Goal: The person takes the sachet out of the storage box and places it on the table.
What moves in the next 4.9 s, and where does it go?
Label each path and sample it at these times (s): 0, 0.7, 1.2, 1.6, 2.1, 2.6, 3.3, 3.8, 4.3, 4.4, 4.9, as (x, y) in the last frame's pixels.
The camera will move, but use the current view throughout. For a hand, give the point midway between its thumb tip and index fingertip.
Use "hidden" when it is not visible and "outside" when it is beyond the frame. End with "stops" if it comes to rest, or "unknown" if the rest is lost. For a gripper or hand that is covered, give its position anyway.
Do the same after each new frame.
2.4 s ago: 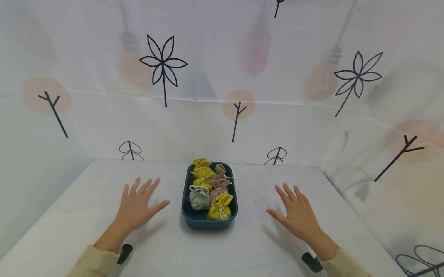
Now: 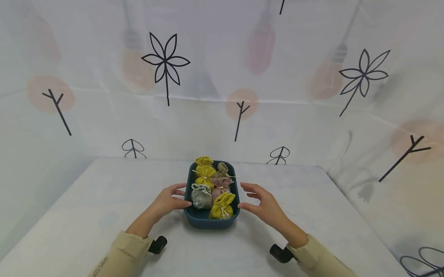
yellow drawstring sachet: (222, 208) (222, 208) (222, 208) (222, 209) (220, 208) (220, 204) (225, 201) (237, 203) (251, 202) (254, 201) (258, 197)
right hand: (246, 195) (236, 194) (229, 196) (229, 201) (229, 198) (231, 191) (240, 187) (250, 187) (265, 187) (268, 186) (273, 182)

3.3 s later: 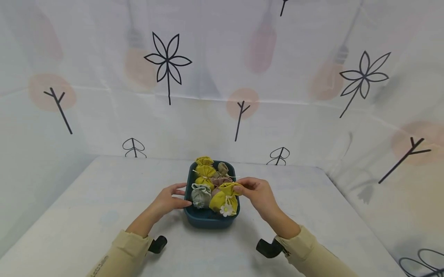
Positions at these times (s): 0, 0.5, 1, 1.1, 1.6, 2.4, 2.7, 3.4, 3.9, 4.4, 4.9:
yellow drawstring sachet: (225, 200) (238, 203) (251, 202) (254, 201) (259, 197) (259, 191) (257, 188) (254, 179) stops
right hand: (240, 187) (251, 187) (266, 187) (268, 186) (273, 182) (272, 178) (270, 175) (267, 167) (267, 168) (267, 169) (273, 171)

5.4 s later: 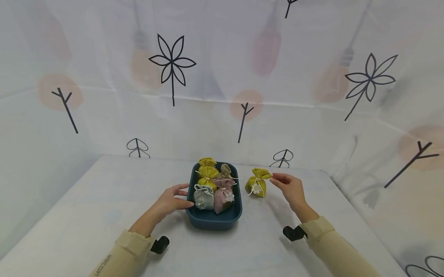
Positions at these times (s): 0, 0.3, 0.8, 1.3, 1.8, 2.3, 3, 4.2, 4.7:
right hand: (279, 177) (277, 179) (270, 181) (263, 180) (253, 178) (245, 179) (236, 179) (231, 183) (232, 179)

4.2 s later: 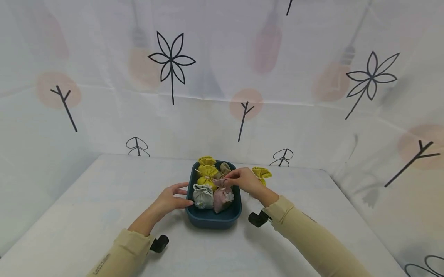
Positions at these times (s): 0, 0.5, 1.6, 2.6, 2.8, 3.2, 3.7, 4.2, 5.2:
pink drawstring sachet: (223, 195) (224, 192) (228, 180) (247, 192) (250, 195) (258, 199) (273, 205) (280, 202) (280, 187)
right hand: (230, 182) (232, 178) (241, 166) (263, 178) (269, 182) (278, 186) (289, 190) (297, 188) (295, 175)

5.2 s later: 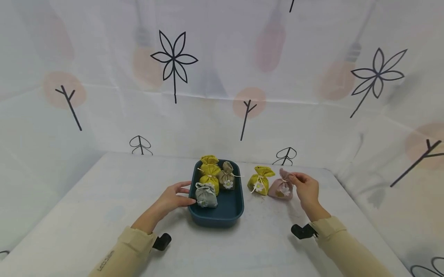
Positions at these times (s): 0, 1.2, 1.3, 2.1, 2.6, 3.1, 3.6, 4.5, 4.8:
right hand: (298, 175) (304, 185) (303, 186) (286, 185) (278, 183) (271, 180) (261, 173) (246, 165) (242, 162)

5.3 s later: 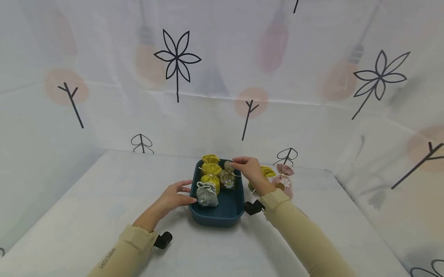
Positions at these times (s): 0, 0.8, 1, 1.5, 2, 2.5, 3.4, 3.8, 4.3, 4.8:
beige drawstring sachet: (228, 177) (228, 177) (227, 176) (230, 170) (232, 169) (236, 174) (259, 187) (263, 193) stops
right hand: (237, 163) (237, 166) (238, 165) (241, 160) (245, 156) (253, 162) (277, 176) (282, 181) stops

